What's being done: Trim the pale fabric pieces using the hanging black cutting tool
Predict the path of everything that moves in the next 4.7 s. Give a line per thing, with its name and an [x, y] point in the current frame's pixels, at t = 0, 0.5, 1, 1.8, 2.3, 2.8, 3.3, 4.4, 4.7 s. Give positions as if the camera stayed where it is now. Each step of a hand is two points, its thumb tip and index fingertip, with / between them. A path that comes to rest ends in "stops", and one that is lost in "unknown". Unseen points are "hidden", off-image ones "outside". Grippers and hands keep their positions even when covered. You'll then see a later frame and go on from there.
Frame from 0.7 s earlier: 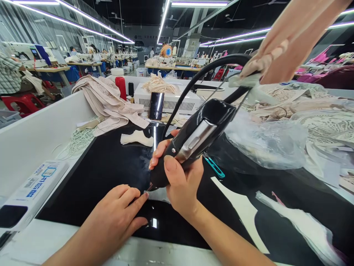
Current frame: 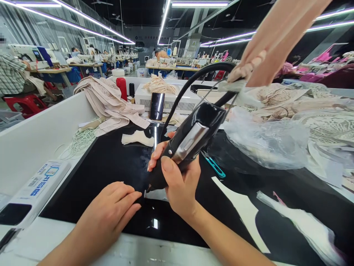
black corded cutting tool: [187, 144] [189, 149] [227, 145] [225, 154] [211, 154] [218, 162] [220, 174] [232, 150] [231, 154]
pale translucent fabric piece: [159, 194] [157, 196] [172, 203] [164, 210] [162, 210] [158, 216] [152, 223] [157, 200] [159, 202]
left hand: [137, 205]/[143, 196] [137, 199]/[145, 195] [142, 214]/[152, 211] [146, 231]/[162, 195] [148, 241]/[162, 194] [149, 241]/[166, 192] [150, 228]/[164, 199] [158, 218]/[167, 191] [157, 225]/[168, 192]
right hand: [157, 155]/[169, 146] [155, 162]/[171, 145] [189, 156]/[198, 142] [182, 169]/[198, 157] [173, 167]/[187, 153] [181, 180]/[188, 167] [178, 202]/[183, 171] [185, 165]/[208, 158] [186, 168]/[207, 157]

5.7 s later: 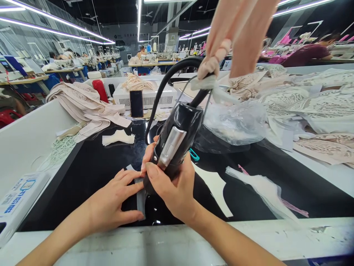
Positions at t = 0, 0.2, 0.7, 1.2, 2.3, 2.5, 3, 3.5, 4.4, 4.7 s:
black corded cutting tool: [174, 144] [181, 150] [178, 156] [199, 142] [204, 130] [204, 129] [194, 145] [199, 146] [191, 138] [195, 139]
pale translucent fabric piece: [141, 194] [140, 197] [142, 197] [150, 185] [154, 195] [154, 197] [152, 204] [152, 202] [154, 190] [153, 192]
left hand: [139, 213]/[153, 183] [142, 214]/[151, 185] [143, 214]/[153, 182] [142, 216]/[150, 191] [144, 198]/[155, 191] [148, 205]/[159, 194] [145, 216]/[162, 197] [145, 215]/[161, 196] [147, 209]/[161, 189] [146, 211]/[160, 189]
right hand: [143, 163]/[159, 151] [144, 174]/[156, 153] [147, 177]/[156, 152] [175, 151]/[182, 138] [176, 138]/[188, 130] [173, 141]/[184, 132] [157, 166]/[174, 149] [162, 163]/[177, 148] [165, 148]/[177, 137] [164, 154]/[175, 144]

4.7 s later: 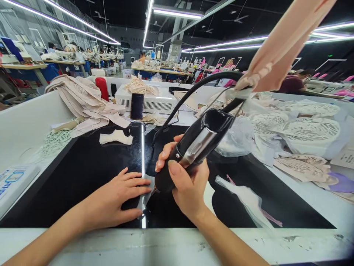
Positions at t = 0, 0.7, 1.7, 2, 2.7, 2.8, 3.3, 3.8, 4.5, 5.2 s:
black corded cutting tool: [195, 146] [189, 148] [194, 157] [213, 143] [200, 141] [201, 141] [207, 141] [210, 137] [211, 132] [236, 139]
pale translucent fabric piece: [146, 194] [145, 195] [143, 201] [145, 189] [145, 191] [145, 191] [147, 189] [147, 188] [144, 184] [141, 182]
left hand: [137, 212]/[153, 192] [137, 213]/[153, 193] [137, 217]/[151, 194] [141, 204]/[152, 186] unknown
right hand: [165, 157]/[176, 148] [162, 160]/[172, 149] [158, 171]/[170, 157] [184, 147]/[194, 140] [174, 148]/[186, 146] [176, 146]/[187, 144] [180, 145]/[192, 142] [182, 142]/[193, 138] [205, 143]/[233, 118] [239, 155]/[302, 149]

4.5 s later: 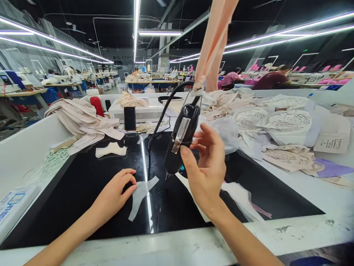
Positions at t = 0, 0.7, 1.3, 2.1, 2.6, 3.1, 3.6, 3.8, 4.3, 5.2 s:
black corded cutting tool: [183, 137] [199, 141] [178, 140] [160, 146] [168, 139] [176, 135] [191, 142] stops
pale translucent fabric piece: [141, 192] [137, 190] [137, 195] [136, 199] [138, 191] [138, 194] [138, 208] [141, 207] [130, 203] [113, 146]
left hand: [134, 183]/[134, 189] [130, 186]/[135, 184] [134, 207]/[146, 194] [137, 211]/[147, 192] [133, 191]/[140, 181] [132, 187]/[130, 192] [132, 192]/[132, 187] [136, 197]/[135, 190] [127, 190]/[126, 194] [110, 140]/[110, 136]
right hand: [181, 147]/[199, 123] [205, 153]/[236, 143] [164, 149]/[167, 138] [141, 159]/[149, 152] [152, 153]/[159, 144] [166, 149]/[192, 124] [127, 189]/[127, 182] [132, 193]/[134, 187] [126, 193]/[134, 191] [117, 144]/[117, 144]

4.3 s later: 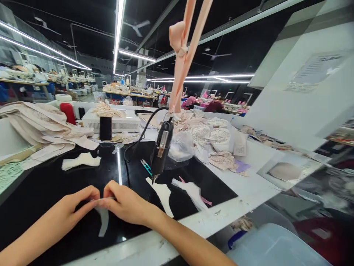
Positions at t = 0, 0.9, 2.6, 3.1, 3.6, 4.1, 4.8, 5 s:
pale translucent fabric piece: [103, 213] [86, 155] hidden hidden hidden hidden hidden hidden
pale translucent fabric piece: hidden hidden [165, 191] [165, 191] [162, 193] [162, 191] [166, 175] [179, 162]
left hand: [100, 200]/[98, 205] [84, 148]/[84, 144] [143, 213]/[152, 206] [154, 207]/[157, 206] [152, 208]/[160, 204] [154, 210]/[161, 209] [157, 212]/[162, 206] [158, 212]/[162, 205]
right hand: [99, 203]/[107, 200] [91, 153]/[92, 152] unknown

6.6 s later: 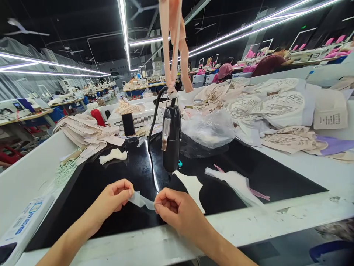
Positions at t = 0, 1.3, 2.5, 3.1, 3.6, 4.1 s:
pale translucent fabric piece: [142, 201] [146, 191] stops
left hand: [136, 189]/[131, 195] [138, 197]/[145, 196] [133, 206]/[139, 196] [134, 203]/[138, 195] stops
right hand: [156, 205]/[158, 212] [155, 190]/[152, 194] [219, 183]/[215, 172] [220, 179]/[222, 176] [220, 181]/[221, 177] [219, 177]/[223, 182]

